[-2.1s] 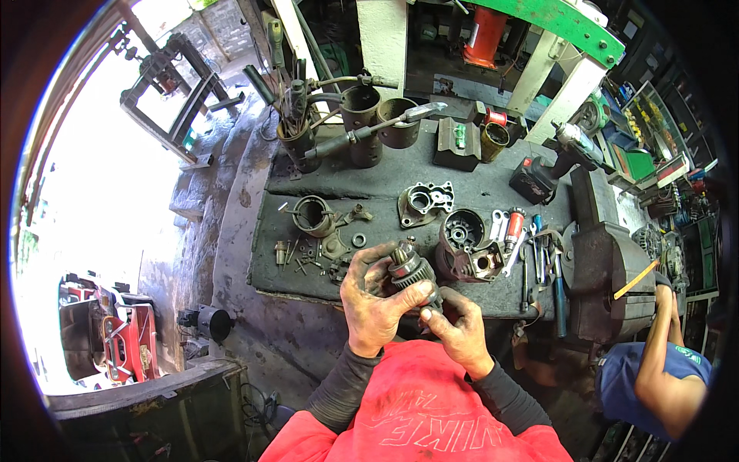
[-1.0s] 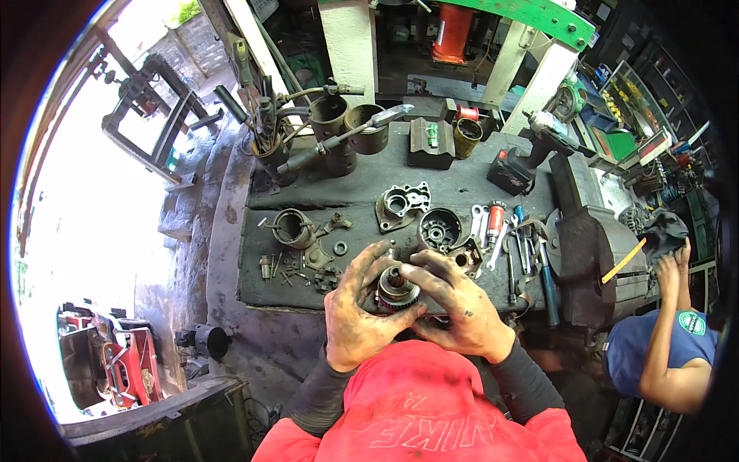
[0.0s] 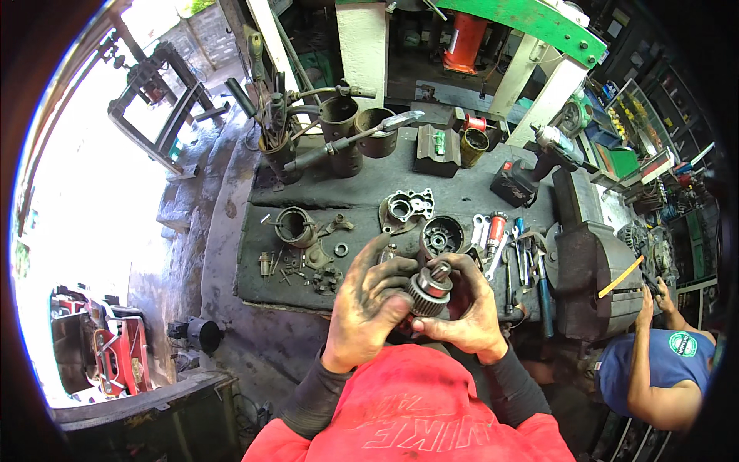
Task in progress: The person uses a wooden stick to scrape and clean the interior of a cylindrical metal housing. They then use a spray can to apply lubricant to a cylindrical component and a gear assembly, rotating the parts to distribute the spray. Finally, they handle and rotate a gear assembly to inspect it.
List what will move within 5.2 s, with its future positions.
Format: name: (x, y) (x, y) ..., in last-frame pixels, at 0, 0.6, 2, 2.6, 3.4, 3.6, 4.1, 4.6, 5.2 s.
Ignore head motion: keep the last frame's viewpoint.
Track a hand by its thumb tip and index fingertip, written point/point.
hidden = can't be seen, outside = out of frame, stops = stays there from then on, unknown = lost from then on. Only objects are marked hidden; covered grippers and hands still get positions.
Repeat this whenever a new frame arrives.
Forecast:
starter drive gear assembly: (428, 290) (422, 303) (431, 295) (419, 299) (424, 305) (424, 302) (421, 304) (422, 305) (424, 311)
left hand: (405, 301)/(383, 241) (416, 303)/(404, 290) (412, 280)/(404, 270) (409, 301)/(404, 289) (408, 303)/(404, 290) (411, 307)/(407, 286) (413, 307)/(410, 291) (412, 312)/(412, 291) (410, 322)/(413, 293)
right hand: (414, 328)/(430, 260) (416, 337)/(409, 281) (423, 298)/(434, 286) (427, 296)/(433, 288) (428, 299)/(435, 292) (427, 296)/(435, 288) (426, 296)/(433, 289) stops

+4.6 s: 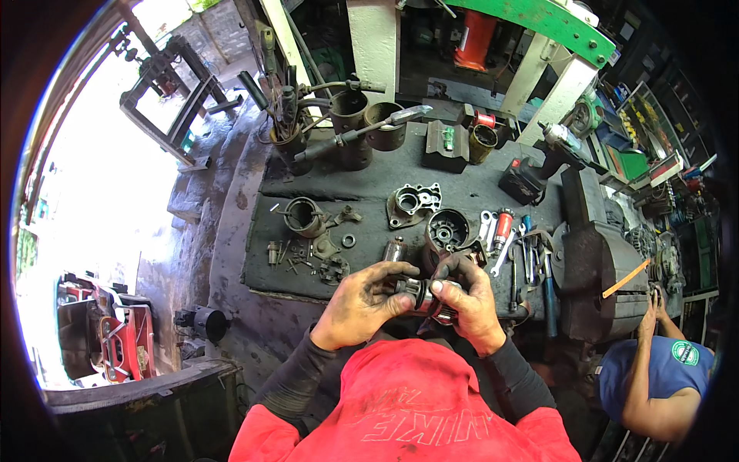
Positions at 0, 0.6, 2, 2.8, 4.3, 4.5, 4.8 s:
starter drive gear assembly: (424, 296) (425, 303) (403, 303) (407, 309) stops
left hand: (414, 302)/(415, 282) (412, 312)/(416, 283) (383, 313)/(385, 292) (388, 315)/(389, 292) (387, 310)/(387, 296) (388, 316)/(388, 294) (391, 314)/(397, 301)
right hand: (433, 284)/(438, 280) (432, 289)/(436, 285) (405, 324)/(406, 283) (410, 330)/(411, 291) (415, 327)/(417, 295) stops

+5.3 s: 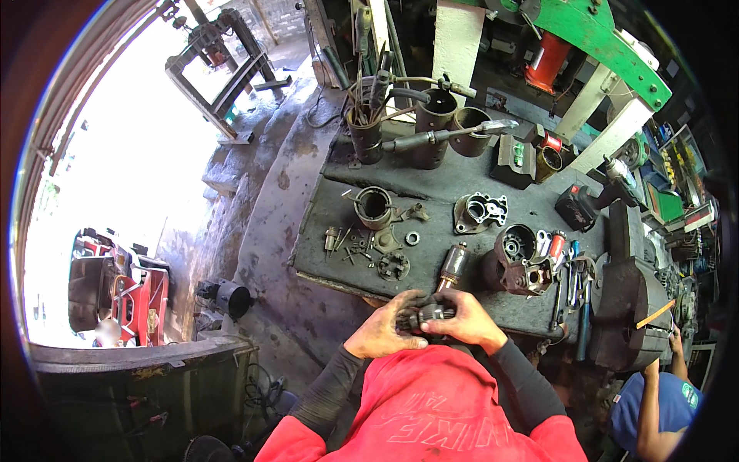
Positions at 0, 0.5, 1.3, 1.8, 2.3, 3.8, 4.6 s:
starter drive gear assembly: (425, 315) (366, 274) (361, 252) stops
round brush holder plate: (394, 266) (394, 266) (396, 267) (392, 286) (377, 281) (364, 295) (378, 295)
flat metal end cover: (386, 241) (386, 241) (386, 241) (386, 241) (386, 241) (393, 257) (382, 289)
left hand: (425, 337)/(422, 295) (380, 284)/(360, 266) (367, 270)/(345, 248) (383, 270)/(402, 267) (353, 272)/(375, 267) (345, 284)/(365, 280) (372, 277)/(380, 268)
right hand: (424, 328)/(429, 307) (438, 301)/(443, 284) (390, 279)/(399, 254) (402, 280)/(403, 277) (417, 251)/(419, 233) (393, 256)/(404, 252) (444, 262)/(470, 264)

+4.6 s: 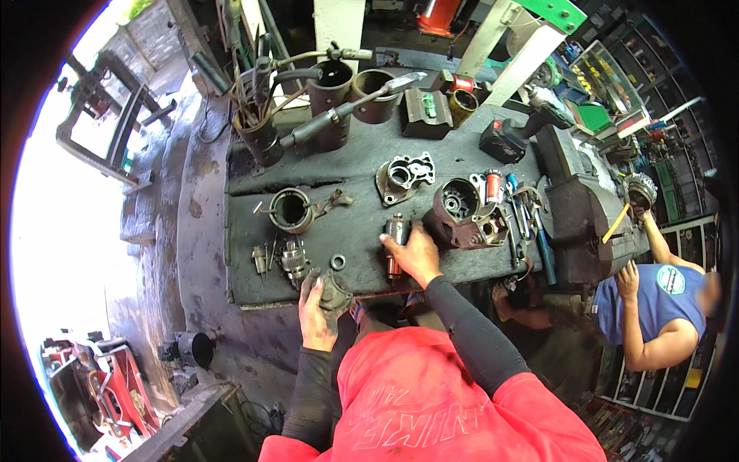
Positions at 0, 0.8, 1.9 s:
cylindrical motor armature: (396, 240) (349, 293) (368, 322)
silver flanged cast housing: (403, 178) (403, 178) (344, 292)
left hand: (317, 283)/(321, 270) (314, 265)/(344, 260) (311, 289)/(333, 265)
right hand: (383, 239)/(410, 230) (357, 241)/(374, 219) (376, 305)/(335, 276)

